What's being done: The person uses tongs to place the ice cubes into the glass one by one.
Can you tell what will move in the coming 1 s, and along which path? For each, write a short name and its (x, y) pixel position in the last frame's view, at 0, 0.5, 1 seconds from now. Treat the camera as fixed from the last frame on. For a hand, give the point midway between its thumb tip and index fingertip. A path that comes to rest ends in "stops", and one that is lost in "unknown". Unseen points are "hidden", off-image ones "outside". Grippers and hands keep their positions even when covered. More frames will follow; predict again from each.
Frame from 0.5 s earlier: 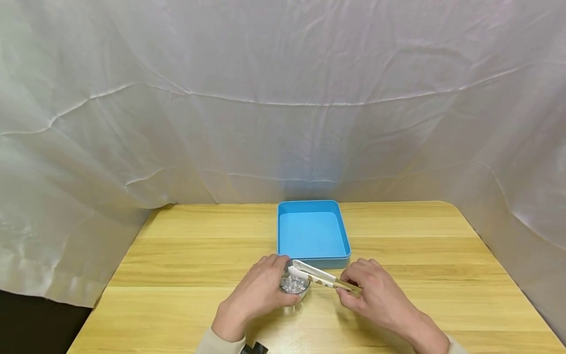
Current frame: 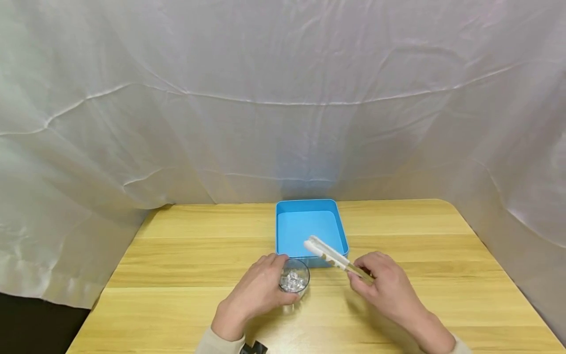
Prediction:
white tongs with gold handles: (338, 259) (407, 251) hidden
right hand: (354, 273) (419, 269) unknown

